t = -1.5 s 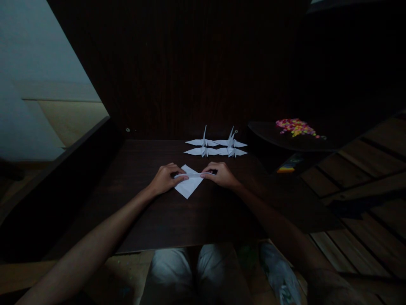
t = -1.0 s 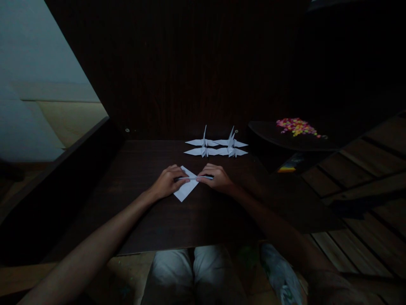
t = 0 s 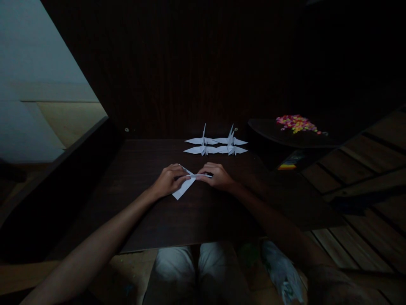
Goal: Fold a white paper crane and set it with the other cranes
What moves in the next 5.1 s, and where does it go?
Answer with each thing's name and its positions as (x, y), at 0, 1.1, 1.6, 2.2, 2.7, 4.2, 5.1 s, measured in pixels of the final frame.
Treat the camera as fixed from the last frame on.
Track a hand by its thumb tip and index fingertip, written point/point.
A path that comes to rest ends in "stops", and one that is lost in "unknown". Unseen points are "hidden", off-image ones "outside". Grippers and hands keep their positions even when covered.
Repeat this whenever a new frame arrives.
right hand: (197, 178)/(198, 178) (207, 166)/(204, 172) (207, 163)/(204, 165) (199, 178)/(195, 179) (196, 180)/(195, 181) (196, 181)/(197, 181) (193, 182)/(194, 185)

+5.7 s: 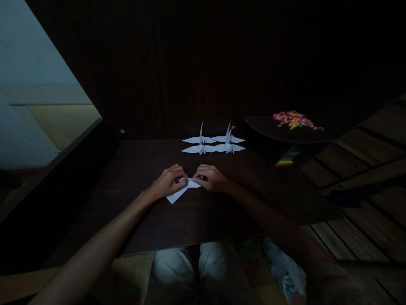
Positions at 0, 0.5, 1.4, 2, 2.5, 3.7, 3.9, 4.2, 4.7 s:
left hand: (187, 181)/(188, 182) (189, 181)/(189, 182) (181, 176)/(184, 178) (181, 177)/(181, 176) (181, 177)/(180, 178) (188, 183)/(191, 179) (188, 181)/(192, 178) (188, 182)/(190, 179) (188, 180)/(185, 180)

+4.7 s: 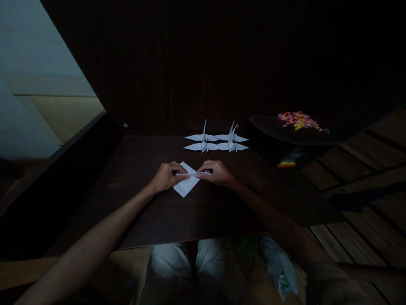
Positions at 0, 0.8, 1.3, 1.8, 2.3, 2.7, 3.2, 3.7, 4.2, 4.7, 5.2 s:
partly folded white origami paper: (187, 180) (187, 179) (188, 179) (187, 175) (188, 176) (186, 175) (189, 177) (183, 173) (188, 181) (192, 181) (195, 183)
left hand: (190, 177)/(187, 176) (187, 176)/(187, 176) (189, 178)/(190, 177) (188, 174)/(189, 174) (189, 175)/(191, 174) (188, 175)/(192, 174) (190, 175)/(192, 175) (184, 164)/(178, 163) (190, 174)/(189, 170) (192, 170)/(192, 164) (193, 173)/(192, 168)
right hand: (197, 176)/(197, 174) (198, 177)/(199, 176) (196, 178)/(198, 176) (197, 172)/(199, 173) (196, 173)/(197, 174) (195, 173)/(196, 173) (198, 170)/(198, 172) (197, 170)/(198, 156) (193, 173)/(195, 168) (195, 171)/(197, 168) (195, 172)/(198, 165)

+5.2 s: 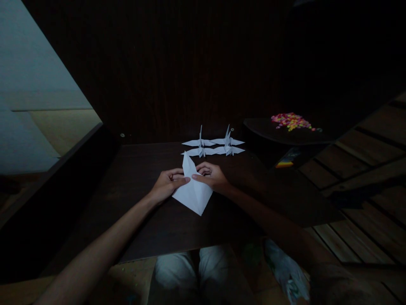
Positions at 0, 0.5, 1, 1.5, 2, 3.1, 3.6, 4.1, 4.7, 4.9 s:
partly folded white origami paper: (193, 189) (191, 190) (191, 191) (191, 190) (191, 190) (195, 182) (197, 185) (197, 185) (199, 185) (200, 184)
left hand: (191, 179)/(190, 174) (186, 180)/(187, 176) (183, 203)/(191, 185) (181, 198)/(189, 185) (186, 185)/(189, 183) (181, 174)/(184, 170) (189, 183)/(192, 176) (192, 189)/(191, 179) (193, 190)/(186, 187) (194, 190)/(186, 191)
right hand: (193, 178)/(196, 171) (195, 182)/(194, 179) (198, 196)/(195, 187) (201, 205)/(194, 188) (195, 187)/(194, 184) (203, 173)/(200, 170) (197, 181)/(194, 175) (199, 180)/(196, 166) (204, 182)/(202, 175) (205, 179)/(203, 175)

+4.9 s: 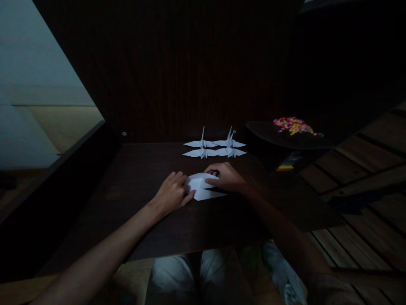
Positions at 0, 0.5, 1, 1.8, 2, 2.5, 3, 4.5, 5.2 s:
partly folded white origami paper: (202, 186) (203, 184) (203, 182) (202, 182) (202, 182) (200, 185) (196, 192) (192, 179) (191, 178)
left hand: (195, 192)/(187, 192) (194, 190)/(190, 190) (192, 189)/(191, 189) (191, 187)/(189, 189) (191, 187)/(189, 189) (195, 196)/(196, 191) (198, 206)/(200, 187) (175, 191)/(189, 182) (186, 190)/(187, 181)
right hand: (207, 181)/(204, 176) (206, 176)/(204, 174) (210, 173)/(208, 173) (213, 175)/(206, 176) (214, 175)/(209, 176) (213, 179)/(209, 178) (198, 183)/(192, 173) (205, 175)/(204, 176) (215, 175)/(214, 177)

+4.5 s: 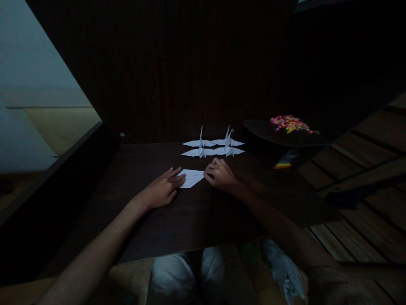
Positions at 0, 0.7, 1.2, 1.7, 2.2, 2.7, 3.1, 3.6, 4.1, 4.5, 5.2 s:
left hand: (174, 190)/(188, 181) (185, 189)/(186, 180) (191, 196)/(195, 188) (189, 188)/(192, 187) (187, 187)/(192, 187) (187, 188)/(188, 189) (187, 185)/(190, 187) (187, 191)/(189, 188) (189, 186)/(190, 188) stops
right hand: (204, 174)/(203, 175) (214, 174)/(213, 176) (197, 197)/(197, 188) (198, 186)/(195, 186) (199, 188)/(195, 186) (202, 187)/(196, 186) (202, 187)/(195, 185) (201, 187)/(196, 186) (201, 187)/(196, 186) (195, 187)/(195, 185) (196, 187)/(196, 186)

